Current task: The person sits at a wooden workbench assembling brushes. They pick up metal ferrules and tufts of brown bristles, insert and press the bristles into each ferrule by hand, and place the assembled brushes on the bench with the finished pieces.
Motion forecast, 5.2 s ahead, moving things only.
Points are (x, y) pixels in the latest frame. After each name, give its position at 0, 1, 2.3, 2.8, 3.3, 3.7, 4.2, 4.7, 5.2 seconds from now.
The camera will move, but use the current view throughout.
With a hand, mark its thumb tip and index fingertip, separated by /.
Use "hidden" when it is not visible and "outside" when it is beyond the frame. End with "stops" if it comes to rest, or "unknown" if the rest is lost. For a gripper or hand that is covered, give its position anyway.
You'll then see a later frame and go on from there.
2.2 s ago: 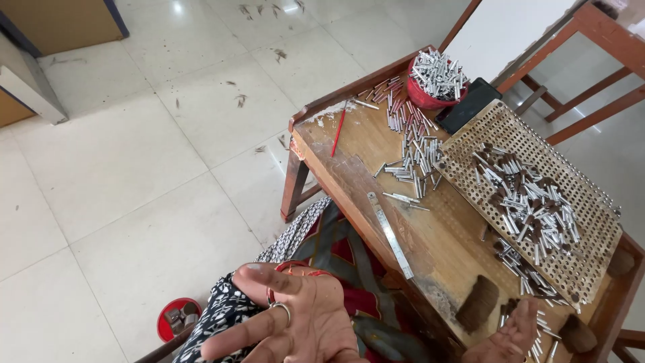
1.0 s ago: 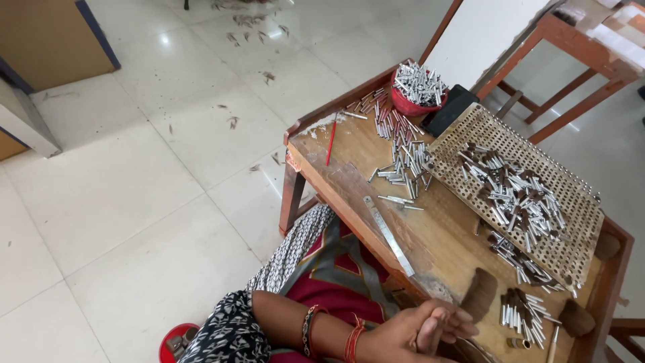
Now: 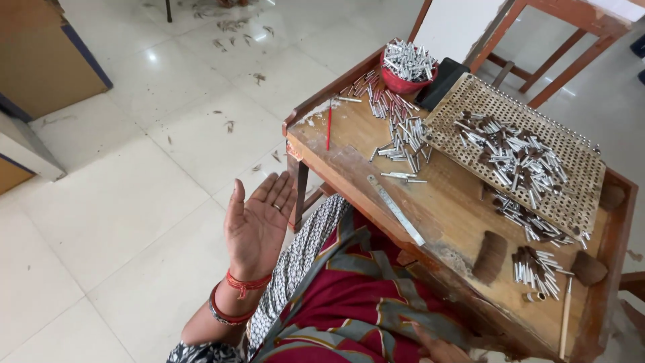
left hand: (235, 184)/(280, 173) (417, 239)/(421, 250) (399, 238)/(400, 217) (397, 240)/(398, 208) (382, 247)/(361, 193) (346, 249)/(335, 187) (373, 218)/(354, 181) (370, 196)/(364, 175) (374, 191)/(369, 184)
right hand: (427, 353)/(421, 327) (430, 336)/(429, 306) unknown

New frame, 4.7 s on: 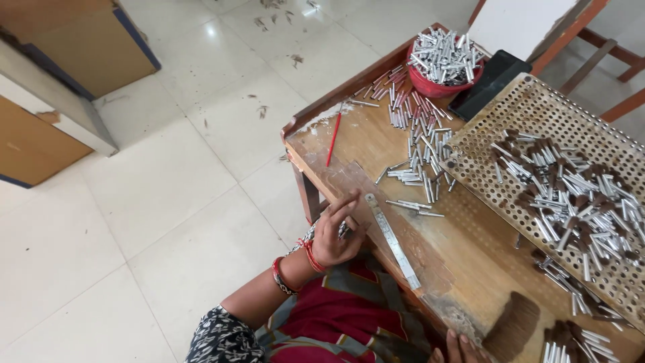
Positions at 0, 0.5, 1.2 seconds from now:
left hand: (367, 224)/(354, 202) (366, 222)/(343, 224) (333, 252)/(327, 180)
right hand: (440, 347)/(453, 334) (443, 347)/(454, 334) (455, 352)/(465, 340)

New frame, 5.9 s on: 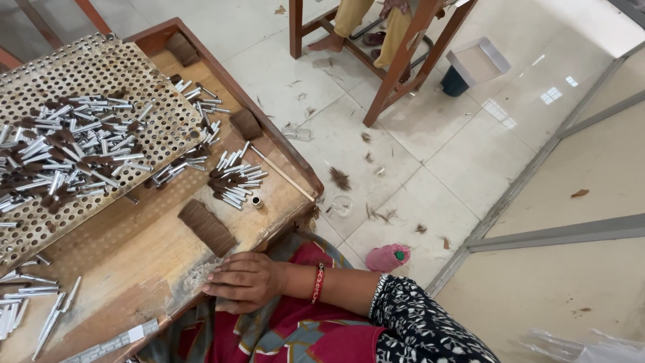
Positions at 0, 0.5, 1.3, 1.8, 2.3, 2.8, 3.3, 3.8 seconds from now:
right hand: (218, 304)/(207, 287) (218, 301)/(205, 285) (235, 294)/(224, 279) (232, 281)/(220, 267) (274, 236)/(262, 231) (248, 288)/(233, 266) (239, 267)/(221, 216) (262, 241)/(232, 246)

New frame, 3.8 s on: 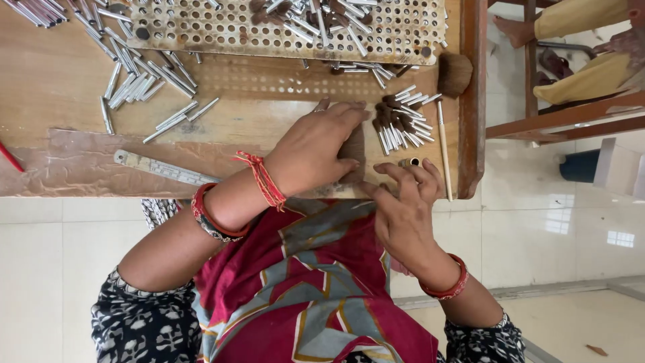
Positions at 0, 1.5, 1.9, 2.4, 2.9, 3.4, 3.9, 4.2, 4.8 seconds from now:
small brass cylinder cup: (410, 162) (410, 162) (410, 162) (410, 162) (410, 162) (410, 162) (405, 166) (403, 183) (362, 205)
small tuft of brown bristles: hidden hidden (350, 193) (345, 193) (343, 216) (362, 222) (410, 202) (406, 194) (369, 207)
left hand: (351, 167)/(364, 113) (353, 178)/(367, 104) (353, 165)/(365, 100) (324, 196)/(321, 177) (339, 220)/(341, 214) (361, 226)/(361, 229) (405, 184)/(401, 156) (386, 194)/(403, 168) (348, 213)/(360, 195)
right hand: (385, 201)/(360, 186) (368, 196)/(360, 187) (364, 201)/(358, 191) (361, 207)/(357, 196) (359, 222)/(358, 218) (371, 230)/(371, 220) (421, 203)/(427, 200) (418, 197)/(420, 191) (374, 215)/(375, 200)

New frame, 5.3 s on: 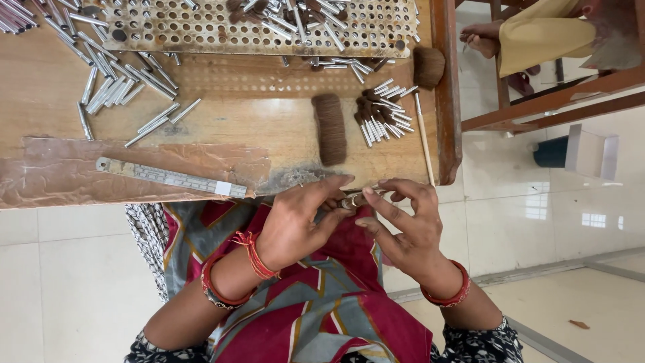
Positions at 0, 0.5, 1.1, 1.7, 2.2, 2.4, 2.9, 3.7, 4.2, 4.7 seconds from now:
small brass cylinder cup: (352, 202) (367, 187) (366, 181) (363, 183) (357, 183) stops
small tuft of brown bristles: (366, 198) hidden hidden hidden hidden hidden (363, 185) (351, 218) (355, 219) (343, 231)
left hand: (344, 213)/(349, 174) (331, 203)/(331, 172) (163, 131)/(156, 126) (361, 198)/(352, 173) (355, 192)/(350, 177) (351, 191)/(348, 177) (352, 197)/(349, 182) (342, 221)/(349, 222) (339, 219)/(340, 218) (335, 230)/(339, 229)
right hand: (359, 221)/(366, 192) (367, 194)/(368, 185) (366, 189)/(370, 178) (368, 193)/(365, 174) (364, 194)/(361, 175) (367, 197)/(362, 169) (364, 184)/(362, 176) (362, 221)/(357, 215) (358, 231)/(350, 210) (358, 238)/(345, 227)

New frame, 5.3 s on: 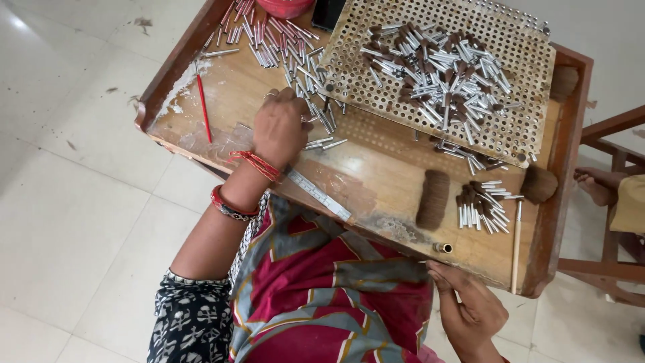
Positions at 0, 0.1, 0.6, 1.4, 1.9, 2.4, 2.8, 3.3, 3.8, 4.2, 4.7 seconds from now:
small tuft of brown bristles: (424, 263) (424, 261) (427, 258) (432, 269) (431, 266) (436, 276) (435, 274) (435, 268) (430, 264) (429, 234) (426, 234)
silver metal ferrule: hidden hidden (419, 258) (425, 270) (420, 261) (420, 262) (423, 266) (423, 260) (423, 253) (416, 222) (414, 219)
thin wooden stick: (516, 247) (516, 247) (516, 247) (516, 247) (516, 247) (516, 247) (516, 247) (516, 247) (516, 247) (521, 230) (441, 262)
left hand: (306, 122)/(305, 118) (306, 126)/(303, 121) (416, 255)/(422, 246) (416, 258)/(416, 256) (413, 253)/(411, 248) (412, 257)/(412, 250) (414, 261)/(413, 253) (412, 257)/(411, 250) (415, 261)/(418, 249) (413, 225)/(414, 217) (409, 218)/(408, 211)
right hand: (438, 270)/(441, 260) (436, 270)/(440, 259) (438, 276)/(439, 269) (433, 275)/(438, 268) (434, 271)/(436, 257) (424, 278)/(447, 244) (432, 279)/(440, 261) (421, 284)/(446, 261) (439, 266)/(448, 255) (522, 233)/(549, 219) (454, 271)/(447, 251)

